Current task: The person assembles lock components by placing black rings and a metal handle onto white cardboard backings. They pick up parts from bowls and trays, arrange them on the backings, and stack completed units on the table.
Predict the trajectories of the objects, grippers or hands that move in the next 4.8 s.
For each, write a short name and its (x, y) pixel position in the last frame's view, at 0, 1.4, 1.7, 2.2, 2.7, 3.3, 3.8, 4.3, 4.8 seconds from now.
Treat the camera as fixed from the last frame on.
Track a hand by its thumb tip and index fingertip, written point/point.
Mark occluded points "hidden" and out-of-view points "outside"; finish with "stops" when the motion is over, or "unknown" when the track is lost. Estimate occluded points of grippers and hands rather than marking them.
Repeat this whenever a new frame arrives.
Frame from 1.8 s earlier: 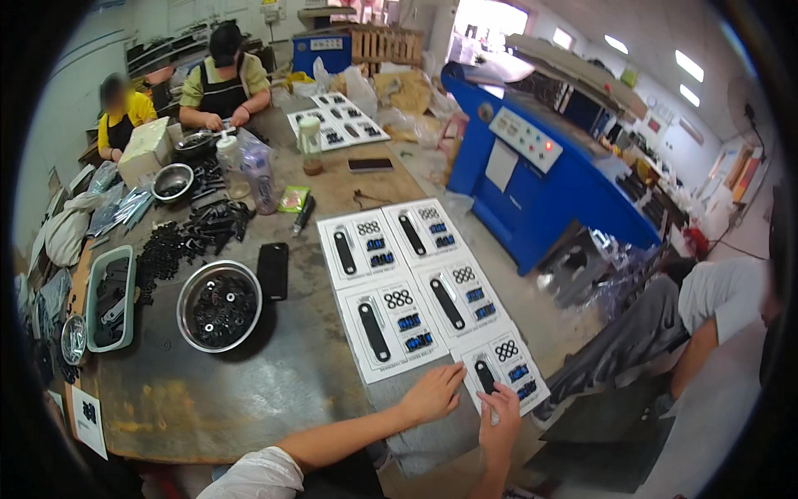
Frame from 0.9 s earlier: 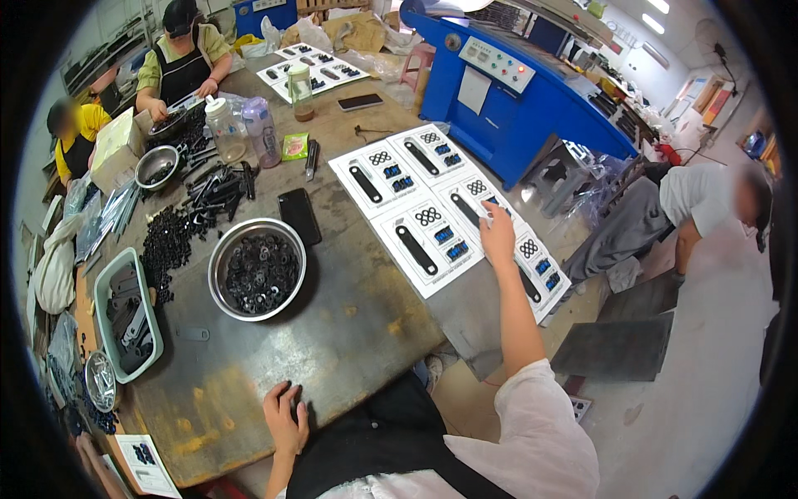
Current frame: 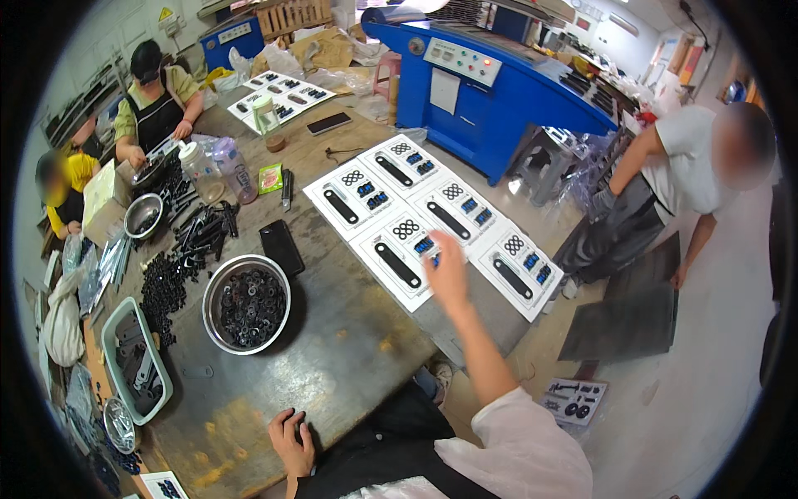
white cardboard backing: (165, 488) (165, 488) (173, 491) (202, 481) (235, 458) (298, 416) (306, 412) stops
left hand: (303, 427)/(300, 418) outside outside (224, 498)/outside (258, 484)/(240, 487) (325, 465)/(320, 453) (320, 482)/(325, 477) (260, 454)/(261, 449) (258, 443)/(260, 438)
right hand: (425, 257)/(433, 234) (332, 379)/(325, 382) (339, 381)/(327, 383) outside/(267, 490) (274, 473)/(275, 476) (356, 422)/(357, 429) (431, 312)/(449, 285) (431, 306)/(452, 280) (425, 306)/(444, 282)

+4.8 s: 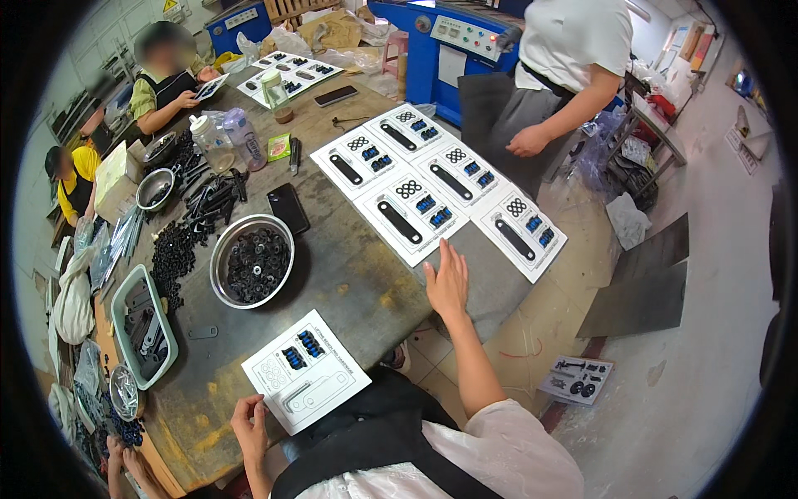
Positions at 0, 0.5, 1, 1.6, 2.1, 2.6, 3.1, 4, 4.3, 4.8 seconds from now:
bunch of black rings: hidden hidden hidden hidden hidden (268, 260) (278, 368) stops
left hand: (258, 405)/(260, 400) (259, 402)/(261, 398) (259, 401)/(260, 398) (270, 415)/(266, 408) (267, 407)/(268, 402) (271, 412)/(272, 404) (271, 411)/(273, 404) (282, 393)/(280, 376) (285, 390)/(282, 374) (280, 404)/(277, 387)
right hand: (427, 265)/(445, 242) (425, 266)/(443, 240) (425, 266)/(442, 240) (341, 348)/(335, 328) (268, 276)/(260, 269) (268, 265)/(265, 259) (272, 368)/(266, 364) (251, 312)/(252, 308) (267, 270)/(273, 267) (298, 378)/(280, 379)

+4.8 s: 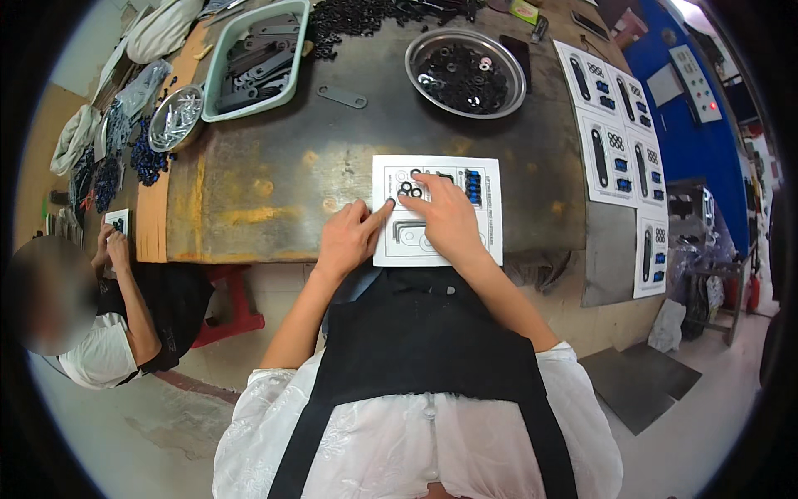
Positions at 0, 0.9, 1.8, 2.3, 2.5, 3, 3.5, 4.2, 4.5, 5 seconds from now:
black ring: hidden hidden hidden hidden (469, 99) (434, 109) (406, 172) (403, 148) stops
left hand: (377, 222)/(393, 204) (386, 222)/(404, 203) (368, 206)/(387, 184) (353, 208)/(366, 184) (356, 205)/(368, 185) (358, 206)/(368, 192) (359, 204)/(367, 195) (377, 197)/(399, 177) (265, 89)/(260, 77) (243, 97)/(239, 90)
right hand: (427, 211)/(407, 198) (437, 223)/(419, 202) (429, 189)/(415, 177) (454, 110)/(448, 92) (468, 99)/(472, 92) (436, 108)/(436, 100) (411, 172)/(410, 166) (424, 184)/(420, 179) (400, 133)/(384, 126) (347, 112)/(353, 104)

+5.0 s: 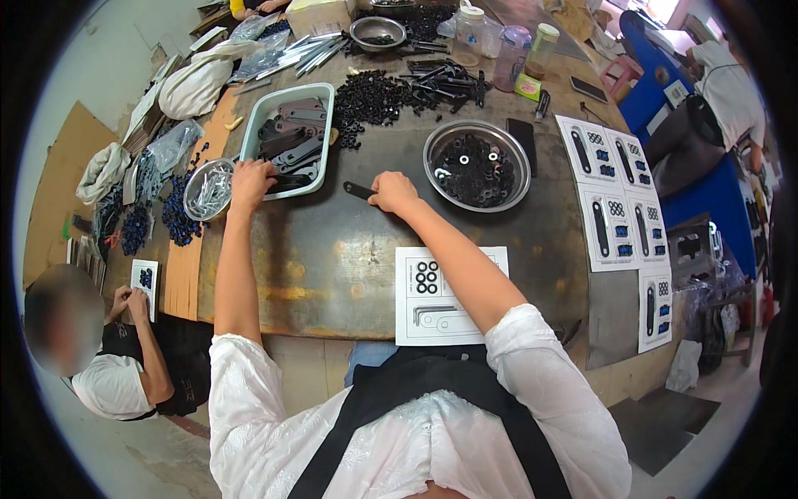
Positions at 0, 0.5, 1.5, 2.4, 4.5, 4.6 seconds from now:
white cardboard backing: (449, 297) (449, 297) (449, 297) (449, 297) (588, 337) (591, 337)
short black metal plate: (365, 193) (476, 328) (481, 328) (458, 320) (580, 353) (583, 353)
long black metal handle: (284, 183) (312, 248) (470, 328) (449, 319) (577, 349) (579, 348)
bunch of black rings: (428, 277) (428, 277) (428, 277) (428, 277) (594, 308) (596, 308)
left hand: (273, 179)/(270, 171) (296, 240)/(296, 238) (448, 324)/(449, 316) (420, 327)/(422, 321) (560, 300)/(561, 291) (563, 299)/(564, 290)
right hand: (370, 199)/(375, 192) (483, 330)/(484, 323) (491, 327)/(494, 315) (466, 329)/(468, 311) (593, 388)/(600, 377) (594, 389)/(601, 378)

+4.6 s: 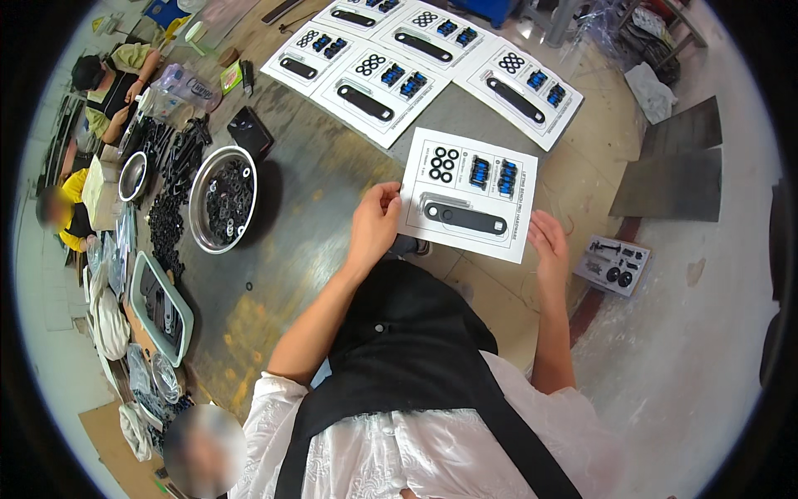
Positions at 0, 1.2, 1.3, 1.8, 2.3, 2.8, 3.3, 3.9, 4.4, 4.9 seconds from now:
white cardboard backing: (468, 195) (476, 158) (474, 154) stops
white cardboard backing: (217, 430) (217, 430) (217, 430) (217, 430) (217, 430) (217, 430) (217, 430) (236, 421) (250, 405) (275, 354)
short black metal plate: (473, 220) (463, 176) (463, 175) (460, 174) (457, 168) stops
long black metal handle: (465, 218) (459, 172) stops
bunch of black rings: (443, 165) (463, 120) stops
left hand: (395, 198)/(394, 186) (430, 201)/(412, 163) (429, 202)/(411, 162) (426, 201)/(413, 160) (400, 221)/(387, 183) (299, 314)/(293, 296) (237, 366)/(227, 357) (253, 435)/(253, 434) (274, 420)/(274, 422) (311, 373)/(310, 371)
right hand: (538, 230)/(536, 211) (509, 226)/(515, 202) (505, 226)/(512, 202) (502, 230)/(512, 198) (485, 141)/(478, 116) (471, 129)/(474, 114) (467, 143)/(467, 119) (292, 390)/(277, 390) (309, 407)/(306, 405) (325, 354)/(331, 357)

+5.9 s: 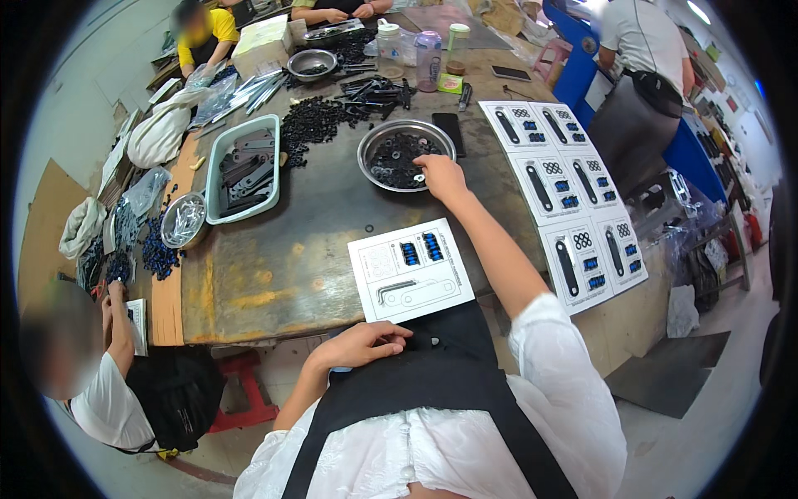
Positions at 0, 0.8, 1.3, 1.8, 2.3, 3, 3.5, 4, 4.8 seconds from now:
bunch of black rings: hidden (414, 168) (378, 248) (374, 254) (378, 260) stops
left hand: (397, 348)/(406, 334) (342, 317)/(346, 304) (324, 313)/(327, 302) (355, 291)/(364, 275) (360, 291)/(372, 275) (365, 281)/(377, 265) (360, 280)/(373, 265) (357, 268)/(369, 255) (344, 271)/(351, 257)
right hand: (418, 173)/(417, 164) (411, 174)/(410, 170) (378, 260)/(376, 252) (388, 259)/(380, 257) (407, 281)/(391, 275) (397, 262)/(386, 257) (396, 264)/(384, 261) (393, 254)/(382, 250) (383, 255)/(384, 247)

